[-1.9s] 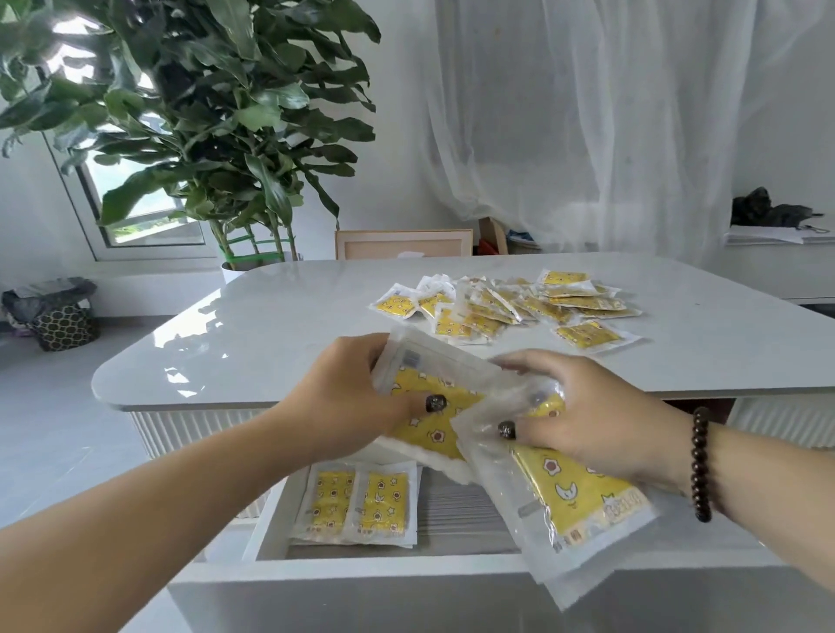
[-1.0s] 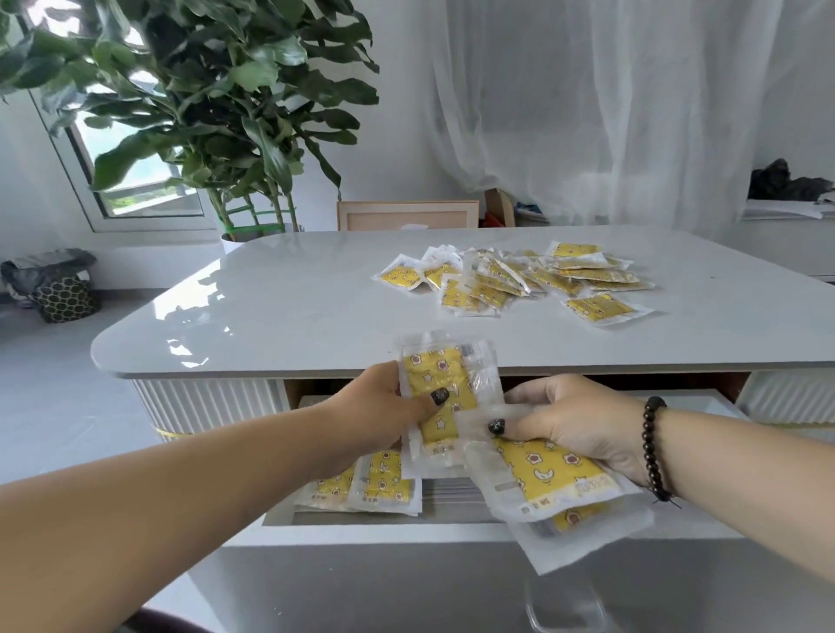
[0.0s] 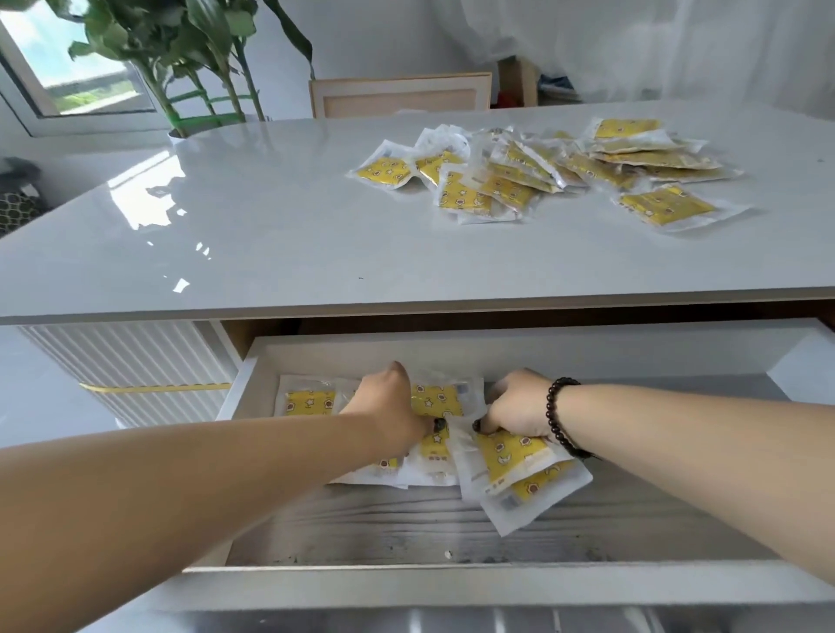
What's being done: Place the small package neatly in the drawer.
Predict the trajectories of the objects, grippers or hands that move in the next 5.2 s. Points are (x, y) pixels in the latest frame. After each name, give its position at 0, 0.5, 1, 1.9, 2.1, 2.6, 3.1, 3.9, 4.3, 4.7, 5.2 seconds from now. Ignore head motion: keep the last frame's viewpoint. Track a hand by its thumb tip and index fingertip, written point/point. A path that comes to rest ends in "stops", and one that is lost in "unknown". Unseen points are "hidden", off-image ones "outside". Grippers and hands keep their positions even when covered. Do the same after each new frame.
yellow patterned packets: (513, 459) (519, 417) (485, 389) (501, 429) stops
yellow patterned packets: (467, 194) (467, 194) (467, 194) (467, 194) (467, 194) (467, 194) (464, 181) (412, 149) (487, 186) (413, 129) (424, 140)
yellow patterned packet: (506, 191) (506, 191) (506, 191) (506, 191) (506, 191) (506, 191) (503, 188) (498, 183) (498, 190) (416, 128) (426, 138)
left hand: (431, 416)/(402, 384) (453, 364)/(444, 382) (475, 394)/(488, 414) (456, 369)/(476, 368) (473, 356)/(490, 359) (437, 198)/(417, 183) (450, 188)/(445, 172) (371, 160)/(366, 149) (481, 150)/(465, 156) (397, 150)/(383, 155) (408, 148)/(392, 151)
right hand: (472, 428)/(483, 420) (494, 365)/(498, 345) (501, 406)/(499, 388) (527, 398)/(547, 408) (540, 340)/(545, 357) (510, 202)/(543, 186) (523, 161)/(515, 172) (519, 181)/(528, 139) (515, 179)/(523, 150) (514, 165)/(530, 147) (479, 206)/(503, 195)

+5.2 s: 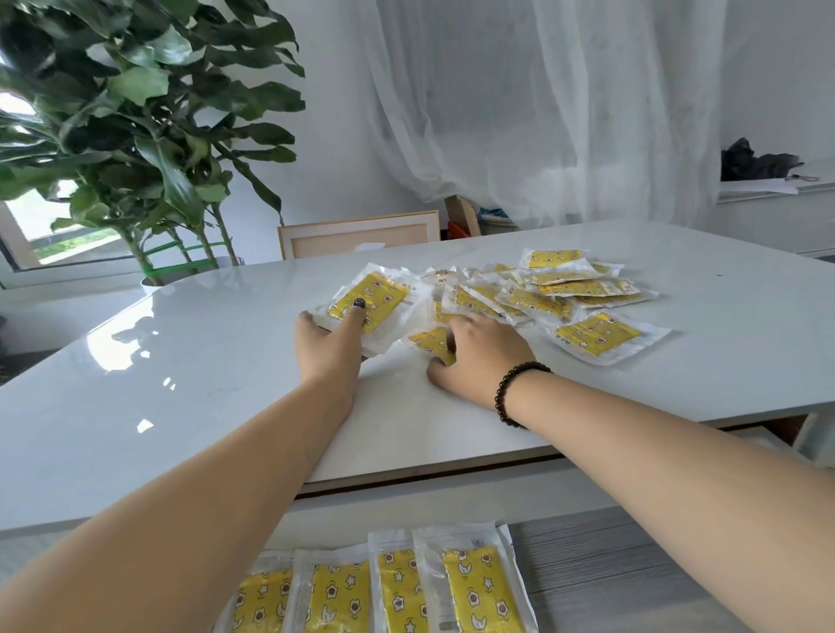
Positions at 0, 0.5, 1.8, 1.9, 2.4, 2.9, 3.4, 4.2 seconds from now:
yellow patterned packets: (370, 301) (368, 306) (435, 375) (437, 400) (405, 537) (286, 628) (292, 503) outside
yellow patterned packet: (598, 334) (598, 334) (528, 304) (520, 278) (382, 338) (229, 389) (428, 428) (490, 628)
yellow patterned packet: (372, 299) (369, 304) (434, 369) (436, 392) hidden hidden hidden hidden
left hand: (357, 307)/(342, 311) (359, 310)/(301, 292) (404, 367)/(425, 361) (402, 389)/(426, 388) (332, 369)/(420, 481) (292, 514)/(389, 507) (254, 478)/(299, 488) (417, 630)/(439, 582)
right hand: (427, 355)/(449, 340) (479, 349)/(437, 317) (580, 342)/(559, 340) (573, 321)/(557, 335) (480, 448)/(444, 431) (389, 551)/(276, 521) (535, 458)/(435, 377) (429, 543)/(462, 509)

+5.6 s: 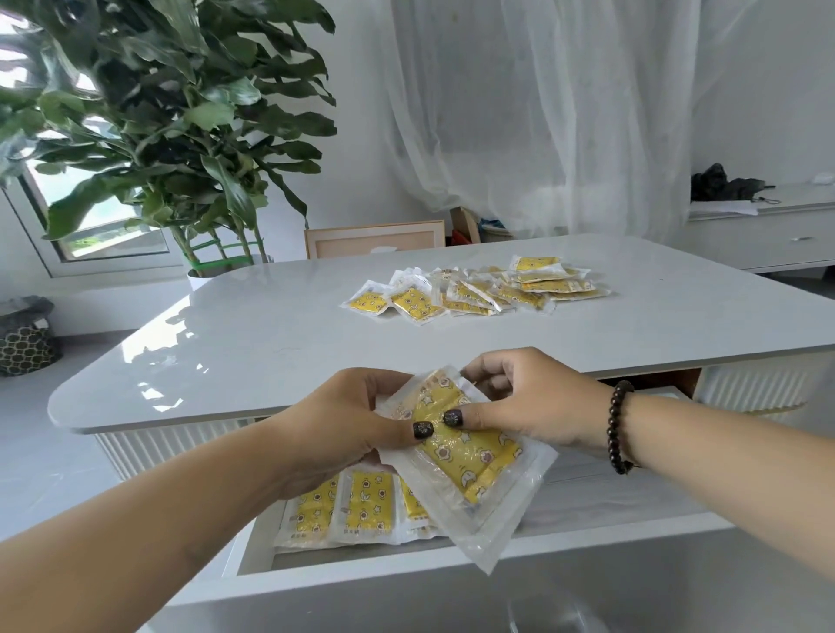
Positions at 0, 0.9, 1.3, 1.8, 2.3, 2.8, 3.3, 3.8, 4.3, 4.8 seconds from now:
yellow patterned packets: (450, 457) (459, 464) (465, 469) (478, 501) (445, 497) (445, 501) (448, 489) (483, 481) (555, 448) (556, 479)
yellow patterned packet: (463, 444) (476, 434) (473, 407) (498, 458) (508, 494) (515, 490) (507, 496) (501, 493) stops
left hand: (422, 437)/(438, 403) (438, 424)/(442, 423) (455, 435)/(452, 434) (483, 465)/(477, 477) (441, 493)/(429, 493) (442, 497)/(430, 497) (437, 493)/(438, 478) (464, 474)/(461, 452) (445, 486)/(459, 473) (451, 481)/(464, 479)
right hand: (448, 422)/(444, 391) (485, 473)/(459, 414) (501, 384)/(499, 356) (517, 449)/(519, 427) (511, 470)/(514, 464) (529, 439)/(520, 435) (531, 472)/(545, 470) (485, 477)/(472, 454) (559, 452)/(555, 452) (560, 477)/(563, 477)

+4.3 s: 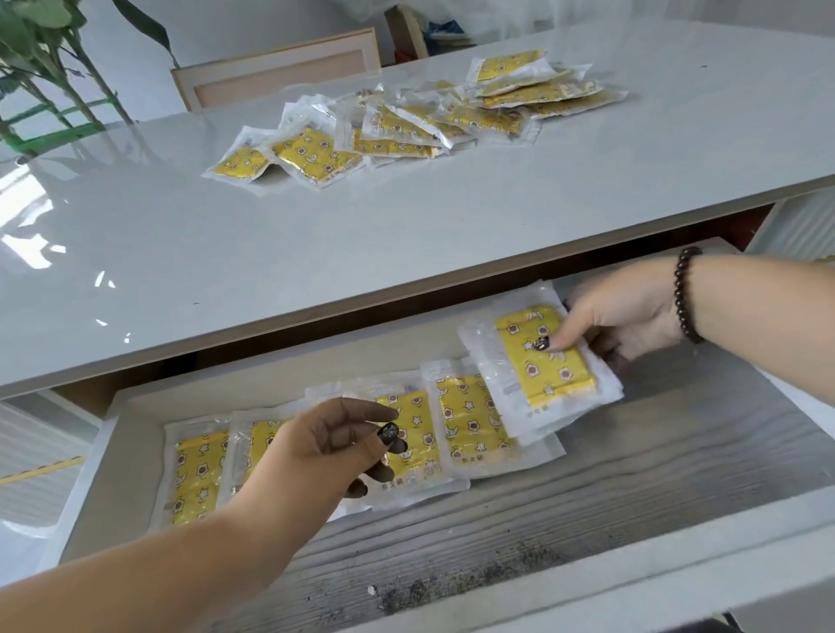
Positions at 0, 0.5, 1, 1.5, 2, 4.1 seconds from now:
yellow patterned packets: (543, 356) (544, 393) stops
pile of yellow patterned packets: (414, 121) (414, 121) (414, 121) (400, 121) (409, 139) (418, 193)
left hand: (377, 441)/(396, 420) (385, 434)/(404, 431) (379, 297)/(407, 309) (344, 157)/(295, 103) (348, 119)/(326, 100) (355, 109)/(314, 110)
right hand: (549, 362)/(543, 360) (549, 390)/(553, 385) (472, 355)/(477, 342) (472, 87)/(484, 66) (457, 79)/(482, 90) (390, 73)/(420, 64)

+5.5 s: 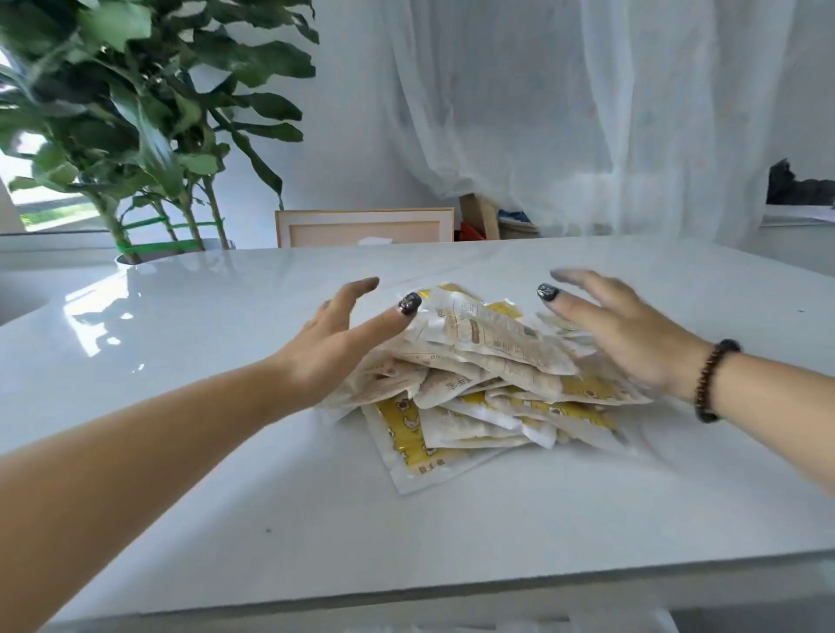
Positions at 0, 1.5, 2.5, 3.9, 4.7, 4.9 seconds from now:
pile of yellow patterned packets: (476, 378) (437, 410) hidden hidden hidden hidden
yellow patterned packets: hidden (435, 248) (385, 465) (270, 528) (224, 519) (179, 439)
yellow patterned packet: hidden hidden hidden (518, 308) (259, 444) (186, 402)
left hand: (414, 306)/(393, 272) (430, 412)/(423, 329) (424, 482)/(464, 499) (202, 545)/(288, 478) (258, 515)/(226, 433) (179, 443)/(64, 323)
right hand: (539, 290)/(534, 269) (448, 244)/(442, 231) (540, 457)/(436, 452) (600, 248)/(574, 246) (319, 290)/(309, 263) (418, 307)/(435, 279)

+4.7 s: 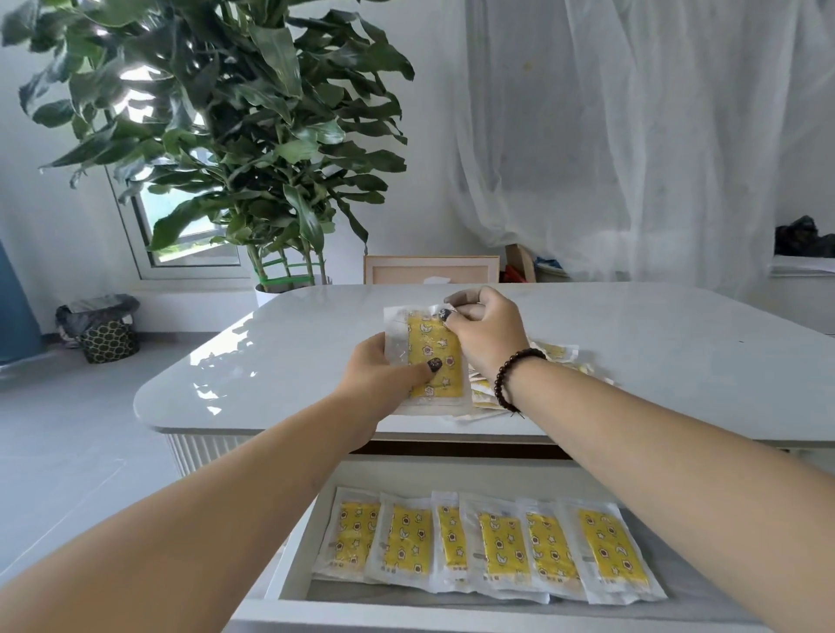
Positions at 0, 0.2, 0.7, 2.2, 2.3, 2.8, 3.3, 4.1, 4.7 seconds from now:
yellow patterned packets: (428, 371) (403, 356) (412, 365) (406, 385) (404, 387) (398, 387) (391, 384) (433, 430) (444, 465)
yellow patterned packet: (433, 355) (405, 344) (415, 358) hidden hidden hidden hidden hidden hidden
yellow patterned packet: hidden (476, 353) (483, 353) (416, 378) (412, 378) (410, 378) (402, 375) hidden hidden
yellow patterned packet: hidden hidden hidden (470, 347) (470, 347) (463, 349) (465, 333) (533, 427) (520, 465)
left hand: (438, 368)/(427, 349) (412, 352)/(363, 318) (416, 367)/(410, 324) (394, 369)/(388, 376) (391, 368)/(384, 375) (387, 369)/(381, 377) (380, 365)/(374, 374) (441, 388)/(440, 415) (485, 425)/(487, 439)
right hand: (449, 311)/(448, 302) (480, 319)/(487, 309) (503, 358)/(498, 364) (486, 346)/(490, 360) (479, 339)/(490, 343) (445, 341)/(461, 337) (488, 333)/(481, 324) (528, 377)/(527, 340) (481, 393)/(498, 385)

